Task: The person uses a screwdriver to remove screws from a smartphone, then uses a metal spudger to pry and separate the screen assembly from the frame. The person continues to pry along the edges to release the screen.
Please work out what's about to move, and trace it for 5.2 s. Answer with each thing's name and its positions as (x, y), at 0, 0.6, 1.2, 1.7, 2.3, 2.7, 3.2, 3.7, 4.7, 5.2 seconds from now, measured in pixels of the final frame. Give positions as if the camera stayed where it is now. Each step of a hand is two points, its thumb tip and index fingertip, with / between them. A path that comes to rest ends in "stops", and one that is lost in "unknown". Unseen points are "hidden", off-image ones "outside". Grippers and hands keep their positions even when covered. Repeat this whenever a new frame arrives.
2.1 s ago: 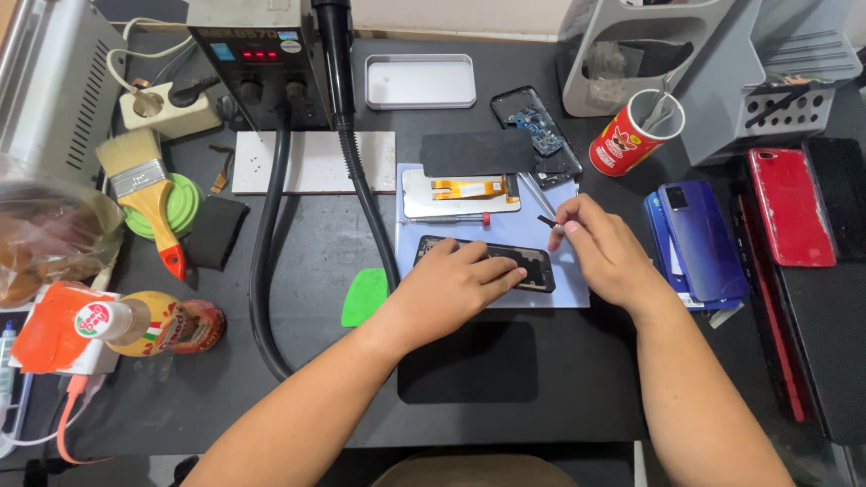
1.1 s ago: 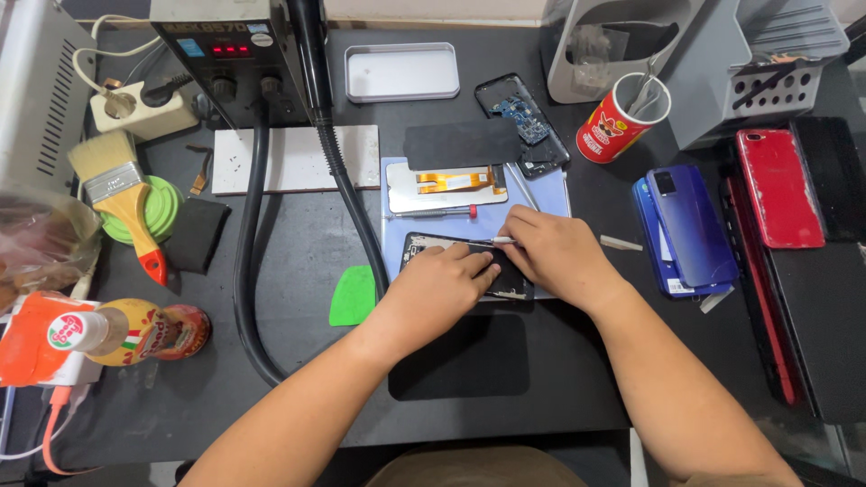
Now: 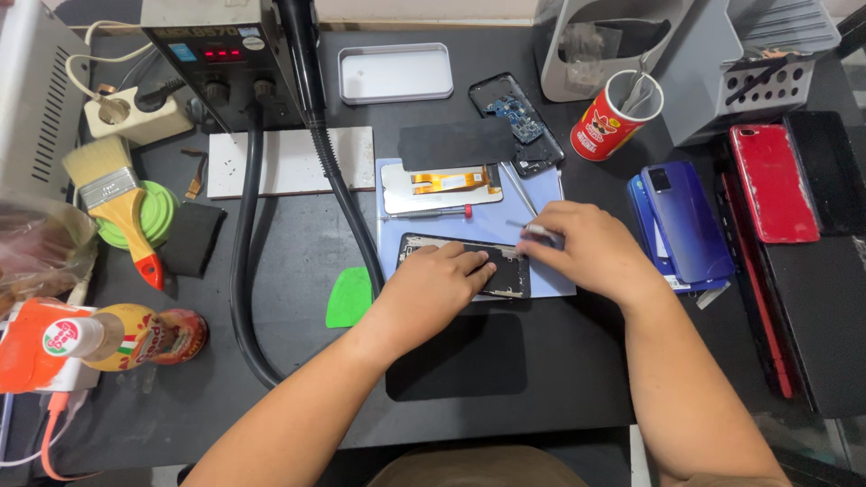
thin metal pry tool: (539, 233) (531, 240) (531, 242) (540, 233) (523, 238) (586, 197) hidden hidden (537, 230) (523, 232)
black smartphone frame: (464, 266) (465, 265) (466, 268) (456, 273) (451, 275) stops
left hand: (464, 287)/(487, 264) (465, 288)/(488, 263) (467, 288)/(489, 264) (456, 292)/(478, 270) (453, 295)/(475, 273) (448, 296)/(474, 272) (447, 300)/(471, 277) (449, 300)/(471, 277) (456, 298)/(474, 280) (457, 299)/(473, 284)
right hand: (526, 246)/(532, 236) (526, 246)/(535, 238) (529, 248)/(537, 242) (530, 241)/(545, 234) (518, 247)/(523, 232) (566, 199)/(583, 185) outside outside (517, 255)/(521, 221) (491, 257)/(506, 229)

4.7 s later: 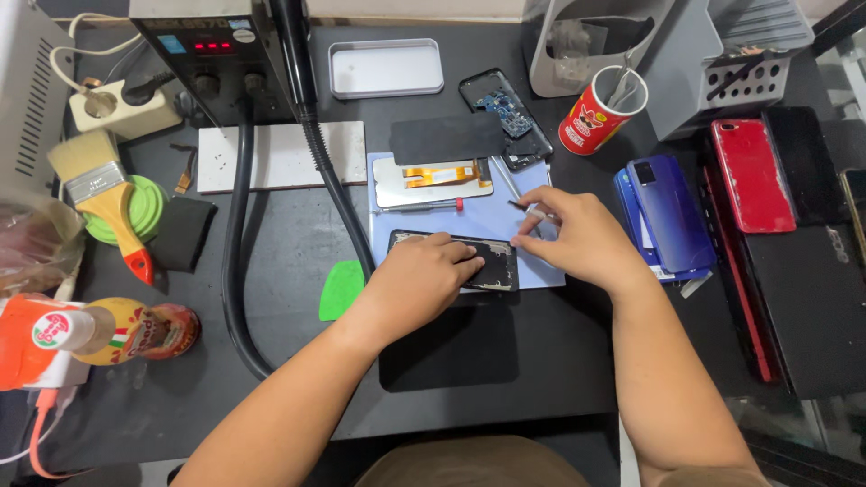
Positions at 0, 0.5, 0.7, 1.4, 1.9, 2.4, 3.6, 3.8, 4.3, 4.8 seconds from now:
thin metal pry tool: (537, 215) (523, 217) (523, 222) (536, 241) (535, 240) (525, 241) (530, 235) stops
left hand: (460, 281)/(477, 264) (461, 281)/(477, 267) (460, 283)/(476, 266) (449, 297)/(472, 263) (449, 293)/(471, 262) (449, 281)/(469, 261) stops
right hand: (518, 239)/(522, 207) (493, 242)/(507, 215) (504, 240)/(510, 211) (523, 248)/(520, 235) (521, 248)/(518, 237) (508, 245)/(505, 238) (518, 243)/(514, 232) (516, 240)/(513, 231) stops

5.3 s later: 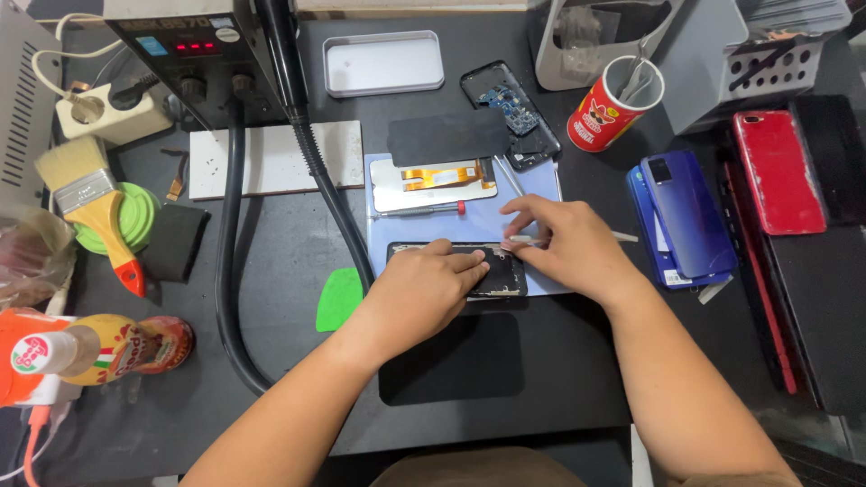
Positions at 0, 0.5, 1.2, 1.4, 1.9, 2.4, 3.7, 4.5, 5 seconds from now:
thin metal pry tool: (525, 239) (525, 232) (529, 229) (545, 229) (559, 240) (560, 239) (559, 239) (557, 238) (558, 232)
right hand: (509, 249)/(505, 214) (512, 243)/(510, 216) (504, 244)/(513, 212) (530, 242)/(532, 209) (547, 248)/(544, 238) (547, 248)/(545, 240) (546, 248)/(544, 239) (545, 248)/(544, 239) (542, 242)/(540, 229)

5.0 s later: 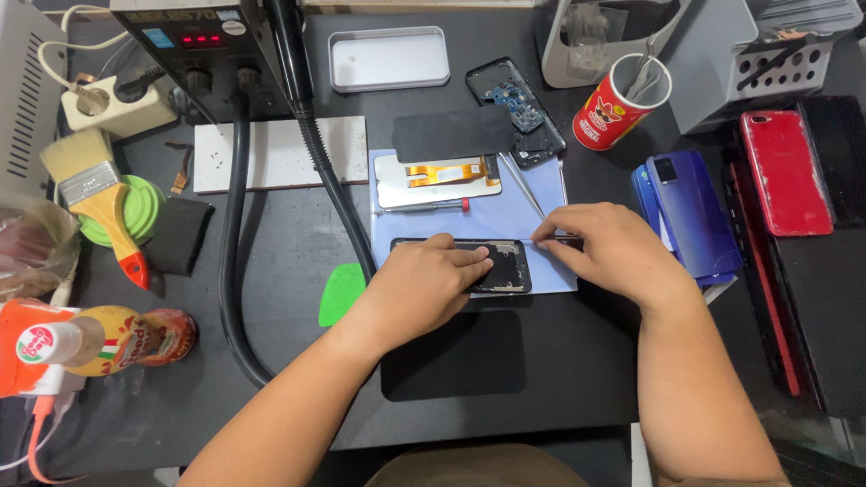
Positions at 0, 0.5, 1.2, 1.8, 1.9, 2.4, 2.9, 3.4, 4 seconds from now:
thin metal pry tool: (558, 238) (559, 238) (556, 238) (551, 239) (552, 241) (543, 244) (523, 243) stops
right hand: (542, 248)/(540, 235) (543, 245)/(541, 234) (542, 246)/(538, 234) (537, 248)/(533, 237) (539, 250)/(530, 239) (528, 251)/(515, 238) (519, 252)/(506, 239) stops

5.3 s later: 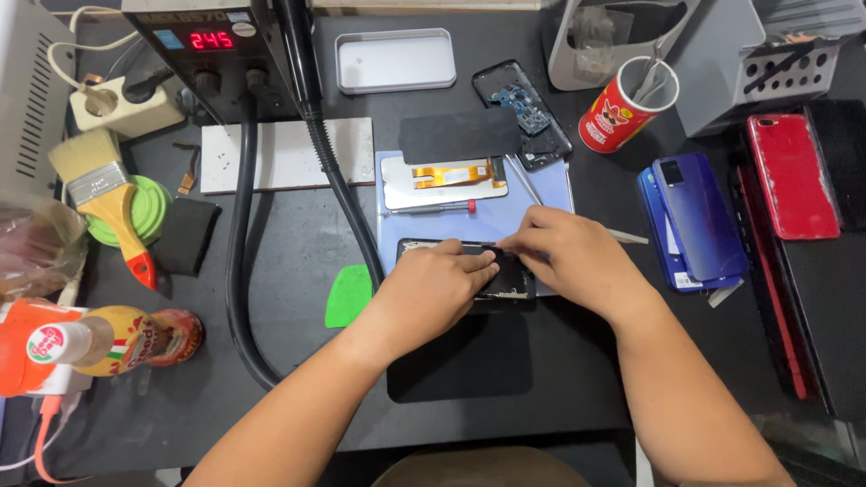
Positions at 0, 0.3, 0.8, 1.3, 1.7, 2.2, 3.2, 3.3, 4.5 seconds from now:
thin metal pry tool: (521, 249) (523, 247) (501, 224) (499, 223) (504, 228) (524, 223) (552, 176) (544, 184) (516, 250)
right hand: (512, 257)/(499, 246) (512, 253)/(505, 237) (477, 241)/(496, 220) (496, 231)/(500, 223) (499, 230)/(520, 228) (502, 229)/(516, 221) (547, 189)/(544, 170) (538, 194)/(534, 177) (507, 252)/(500, 243)

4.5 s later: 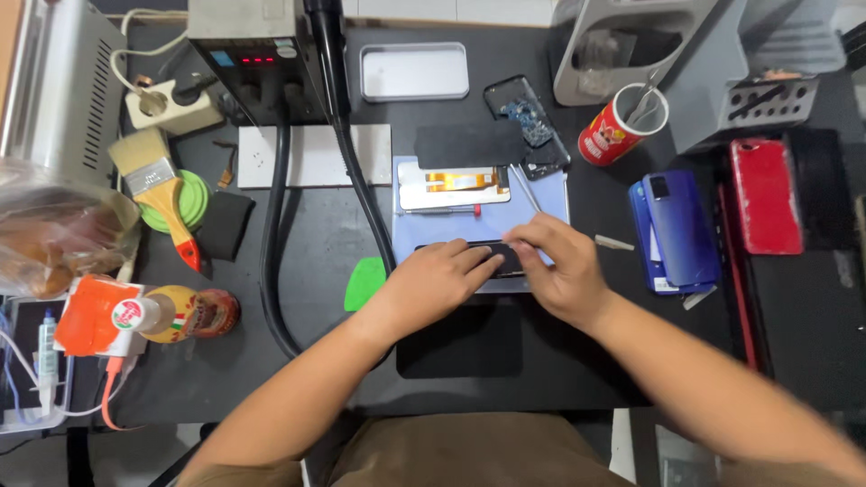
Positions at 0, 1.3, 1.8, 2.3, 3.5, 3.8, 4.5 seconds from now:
thin metal pry tool: (518, 242) (508, 249) (507, 247) (508, 246) (503, 244) (499, 244) (494, 245)
left hand: (467, 284)/(491, 259) (462, 299)/(480, 271) stops
right hand: (510, 244)/(505, 236) (519, 258)/(511, 247) (521, 259)/(511, 246) (523, 257)/(513, 245) (513, 254)/(504, 245) stops

